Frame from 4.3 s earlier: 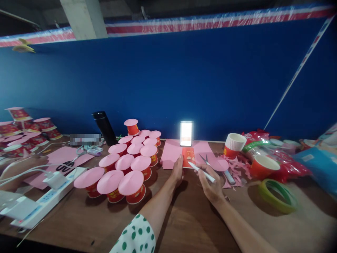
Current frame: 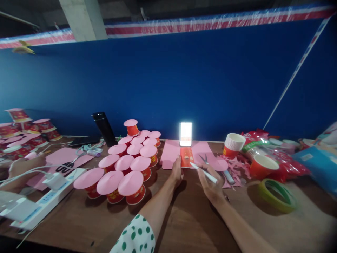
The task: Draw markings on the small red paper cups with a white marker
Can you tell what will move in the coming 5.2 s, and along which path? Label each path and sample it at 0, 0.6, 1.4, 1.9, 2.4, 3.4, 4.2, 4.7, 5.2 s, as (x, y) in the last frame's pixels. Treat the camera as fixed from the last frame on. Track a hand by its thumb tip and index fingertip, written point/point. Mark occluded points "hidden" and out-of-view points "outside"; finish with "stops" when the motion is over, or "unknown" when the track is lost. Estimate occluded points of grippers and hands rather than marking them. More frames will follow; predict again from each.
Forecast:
white marker: (204, 172) (204, 174) (204, 172) (204, 172) (204, 172) (204, 172) (205, 171) (207, 170) (212, 168)
right hand: (200, 169)/(198, 167) (200, 169)/(199, 170) (202, 167)/(202, 172) (202, 168)/(201, 172) (202, 168)/(201, 172) (202, 167)/(201, 172) (204, 166)/(203, 171) (205, 166)/(203, 169) (210, 162)/(207, 166)

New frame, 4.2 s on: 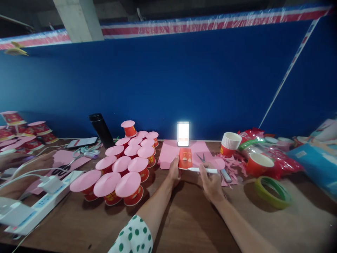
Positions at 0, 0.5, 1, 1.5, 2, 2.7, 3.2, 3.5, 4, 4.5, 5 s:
white marker: (202, 170) (204, 170) (209, 167) (201, 172) (198, 174) (199, 176) (200, 175) (203, 173) (202, 173) (201, 172) (199, 171)
right hand: (201, 166)/(200, 170) (202, 165)/(201, 169) (207, 161)/(204, 165) (197, 172)/(194, 166) (195, 172)/(193, 167) (195, 173)/(193, 169) (197, 172)/(195, 169) (199, 171)/(197, 168) (198, 172)/(196, 168) (198, 172)/(197, 165) (197, 171)/(194, 167)

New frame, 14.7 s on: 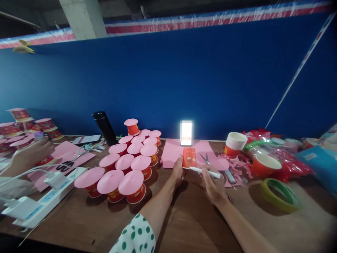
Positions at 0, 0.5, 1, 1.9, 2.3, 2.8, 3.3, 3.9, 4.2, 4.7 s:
white marker: (205, 172) (205, 172) (206, 171) (210, 170) (208, 170) (211, 169) (209, 170) (209, 170) (209, 168) (202, 159)
right hand: (204, 168)/(200, 171) (203, 168)/(200, 171) (204, 167)/(201, 172) (209, 164)/(206, 170) (207, 165)/(205, 171) (209, 163)/(206, 169) (207, 163)/(206, 170) (208, 164)/(206, 170) (207, 164)/(204, 164) (199, 163)/(196, 154)

